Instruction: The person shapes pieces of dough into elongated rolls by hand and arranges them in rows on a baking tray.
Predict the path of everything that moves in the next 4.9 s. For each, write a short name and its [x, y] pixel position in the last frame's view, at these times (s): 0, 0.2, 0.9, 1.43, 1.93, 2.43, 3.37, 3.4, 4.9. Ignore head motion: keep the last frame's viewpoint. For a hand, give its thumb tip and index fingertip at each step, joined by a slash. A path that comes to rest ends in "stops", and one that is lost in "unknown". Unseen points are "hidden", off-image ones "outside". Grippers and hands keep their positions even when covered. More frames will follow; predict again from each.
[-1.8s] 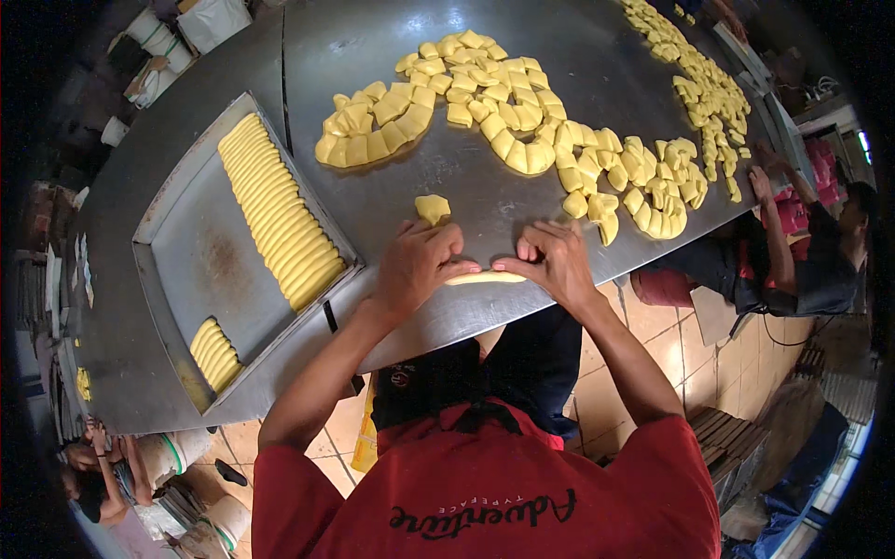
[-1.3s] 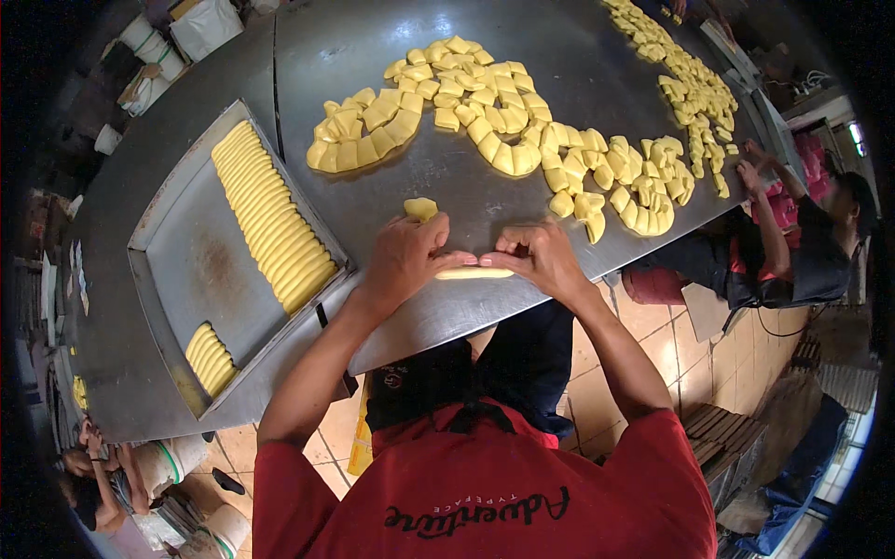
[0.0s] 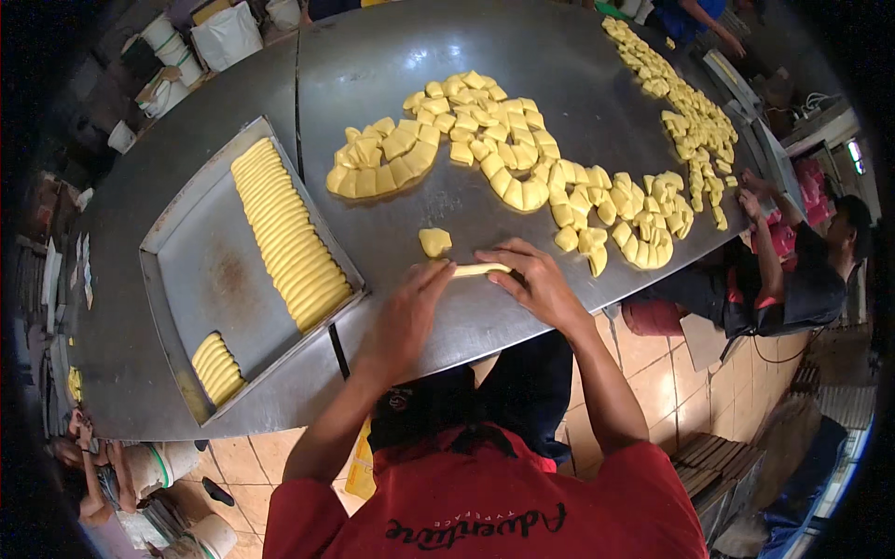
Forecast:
yellow dough piece: [435, 242] [438, 240] [482, 293] [476, 302] [475, 305] [490, 320] stops
left hand: [440, 293]/[454, 264] [430, 303]/[441, 262] [470, 289]/[469, 267] [458, 288]/[471, 280] [484, 314]/[487, 297] [472, 312]/[472, 304] [470, 307]/[442, 289] [470, 312]/[442, 294] [482, 306]/[456, 292]
right hand: [489, 276]/[480, 254] [462, 243]/[463, 223] [488, 304]/[487, 259] [489, 306]/[484, 285] [495, 321]/[493, 293] [502, 317]/[496, 303] [506, 308]/[530, 299] [509, 312]/[531, 304] [496, 304]/[519, 297]

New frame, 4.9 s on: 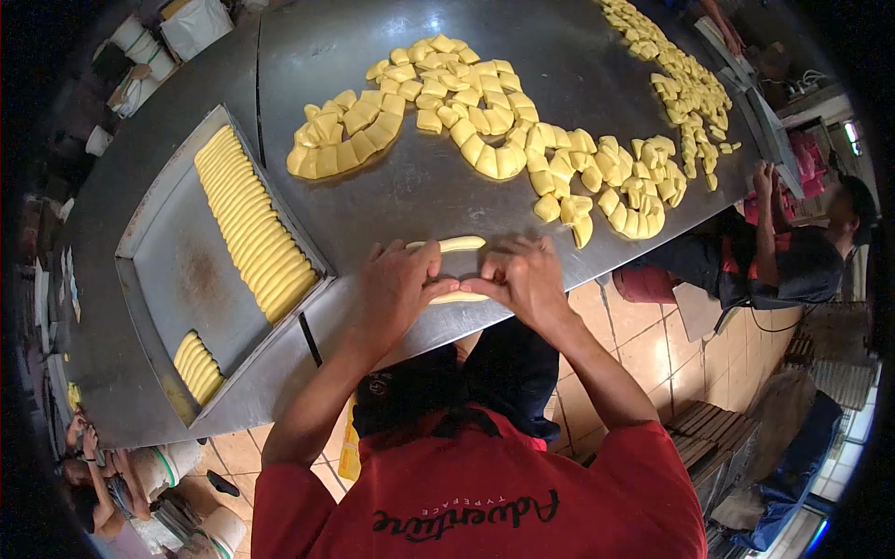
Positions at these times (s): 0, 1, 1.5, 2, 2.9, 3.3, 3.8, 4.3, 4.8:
yellow dough piece: [459, 296] [458, 285] [461, 283] [448, 254] [441, 249] stops
yellow dough piece: [429, 122] [429, 122] [429, 122] [429, 122] [431, 120] [436, 124] [454, 255] [457, 269] [460, 278]
left hand: [456, 284]/[426, 272] [442, 275]/[402, 264] [439, 289]/[434, 273] [430, 261]/[424, 238] [464, 291]/[457, 241] [400, 269]/[396, 243] [442, 261]/[446, 235] [441, 268]/[448, 247] [455, 286]/[461, 267]
right hand: [470, 281]/[496, 272] [474, 273]/[507, 263] [486, 285]/[482, 265] [477, 262]/[474, 230] [446, 136]/[433, 116] [446, 121]/[446, 118] [457, 268]/[459, 223] [473, 271]/[473, 243] [471, 288]/[467, 263]

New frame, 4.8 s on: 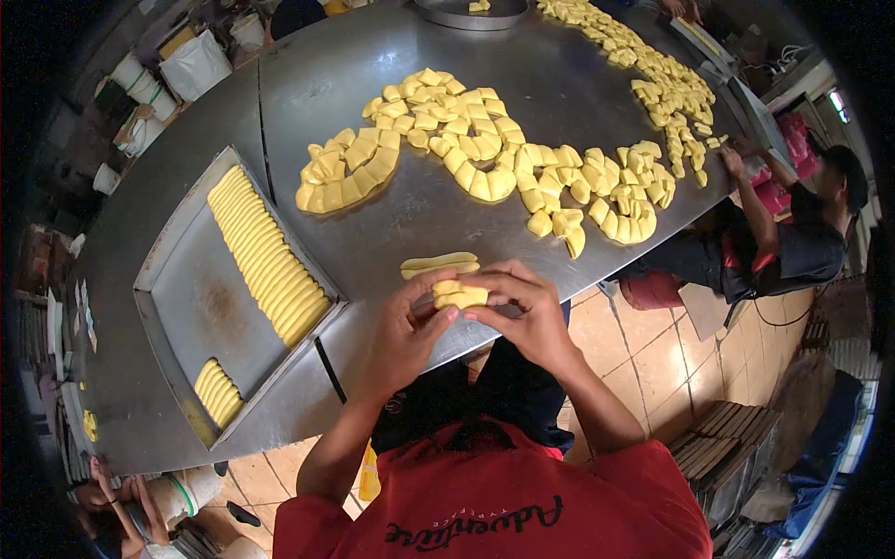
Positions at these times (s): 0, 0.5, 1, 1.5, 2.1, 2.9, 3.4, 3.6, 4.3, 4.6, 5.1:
yellow dough piece: [460, 293] [462, 313] [455, 322] [455, 319] [455, 316] [457, 315] [452, 311] [454, 310] [451, 303] [448, 302] [440, 281]
left hand: [456, 302]/[462, 284] [442, 306]/[440, 297] [444, 317]/[437, 310] [438, 309]/[409, 292] [438, 310]/[415, 292] [453, 316]/[428, 300] [450, 307]/[413, 292] [451, 302]/[412, 285] [429, 298]/[401, 291] [434, 309]/[430, 294] [422, 291]/[417, 265]
right hand: [472, 303]/[466, 280] [467, 305]/[459, 292] [463, 316]/[463, 307] [477, 299]/[496, 284] [478, 309]/[507, 296] [468, 317]/[481, 308] [459, 310]/[491, 298] [461, 295]/[497, 287] [477, 282]/[504, 272] [473, 309]/[468, 292] [471, 287]/[469, 255]

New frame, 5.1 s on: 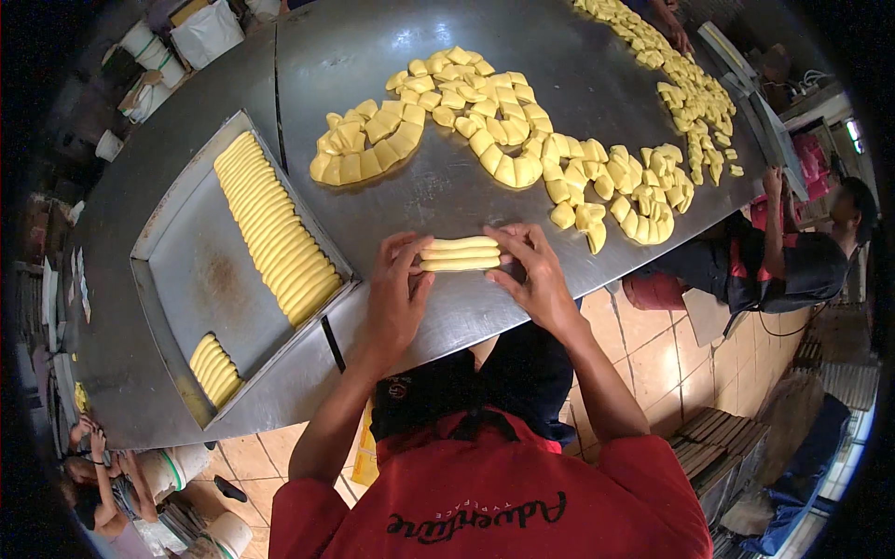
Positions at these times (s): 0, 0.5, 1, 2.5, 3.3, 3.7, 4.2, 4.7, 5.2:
yellow dough piece: [460, 243] [462, 240] [433, 253] [201, 324] stops
yellow dough piece: [460, 254] [462, 252] [436, 270] [205, 332] [201, 333] stops
yellow dough piece: [460, 264] [462, 262] [445, 282] [210, 340] [205, 342] stops
yellow dough piece: [505, 170] [505, 170] [505, 170] [505, 170] [505, 170] [510, 172] [489, 252] [484, 272] [485, 279]
left hand: [437, 272]/[433, 245] [437, 251]/[434, 231] [422, 256]/[413, 224] [202, 354]/[184, 329] [219, 318]/[190, 295] [238, 268]/[194, 238] [463, 263]/[460, 238] [481, 271]/[481, 248] [477, 276]/[482, 259]
right hand: [489, 273]/[489, 240] [487, 251]/[493, 233] [443, 267]/[437, 243] [223, 317]/[229, 316] [399, 250]/[385, 230] [506, 169]/[516, 152] [492, 251]/[492, 234] [500, 274]/[494, 252] [495, 279]/[491, 261]

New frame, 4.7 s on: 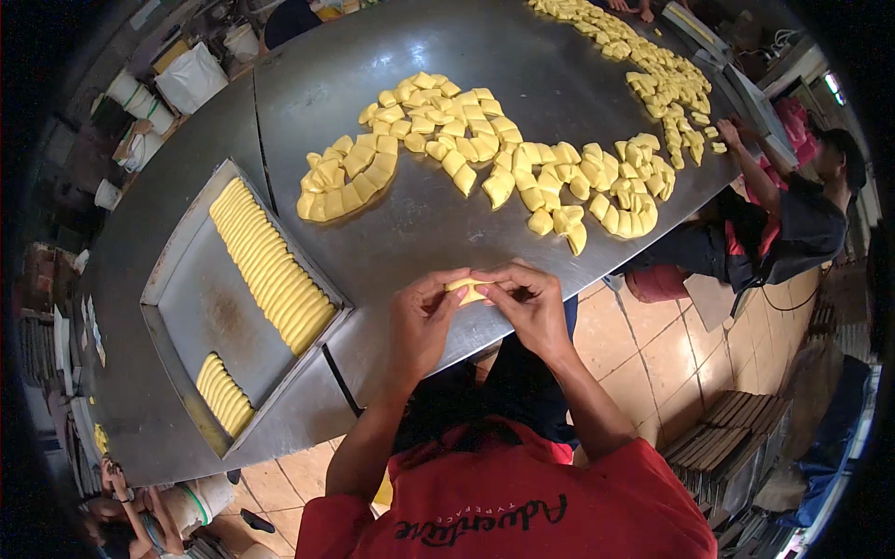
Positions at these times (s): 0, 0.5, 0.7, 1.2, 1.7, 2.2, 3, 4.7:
yellow dough piece: [466, 289] [467, 296] [467, 302] [468, 310] [466, 305] [467, 302] [465, 298] [467, 287]
left hand: [463, 289]/[462, 267] [458, 294]/[461, 278] [457, 296]/[459, 284] [456, 300]/[449, 295] [455, 292]/[425, 273] [456, 296]/[433, 272] [455, 295]/[430, 279] [443, 280]/[417, 272]
right hand: [481, 289]/[473, 269] [476, 294]/[469, 278] [475, 295]/[467, 283] [472, 300]/[472, 290] [481, 282]/[503, 271] [484, 292]/[509, 286] [491, 292]/[514, 283] [477, 273]/[504, 260]

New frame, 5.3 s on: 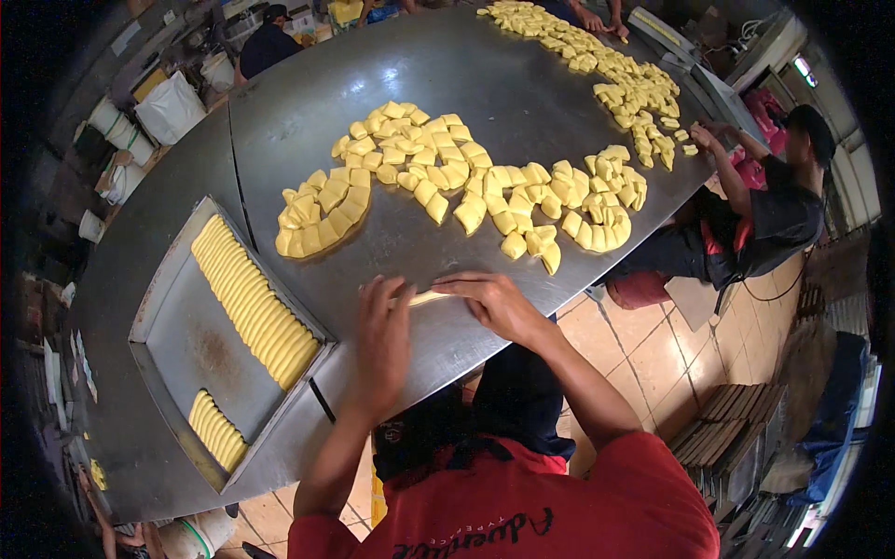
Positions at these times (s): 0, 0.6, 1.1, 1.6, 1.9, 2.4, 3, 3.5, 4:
yellow dough piece: [425, 296] [406, 304] stops
yellow dough piece: [513, 246] [513, 241] [444, 306] [443, 313] [443, 317] [444, 322] [439, 326] [435, 339] [438, 343]
left hand: [416, 318]/[414, 288] [423, 327]/[420, 299] [443, 315]/[440, 288] [438, 315]/[426, 283] [434, 322]/[436, 300] [442, 321]/[437, 298] [423, 331]/[428, 310] [435, 339]/[434, 324] [429, 336]/[428, 329]
right hand: [458, 303]/[442, 290] [517, 245]/[525, 237] [464, 323]/[466, 285] [449, 328]/[442, 298] [449, 331]/[440, 300] [443, 335]/[441, 311] [460, 317]/[451, 299] [449, 337]/[443, 317] [445, 338]/[440, 325]

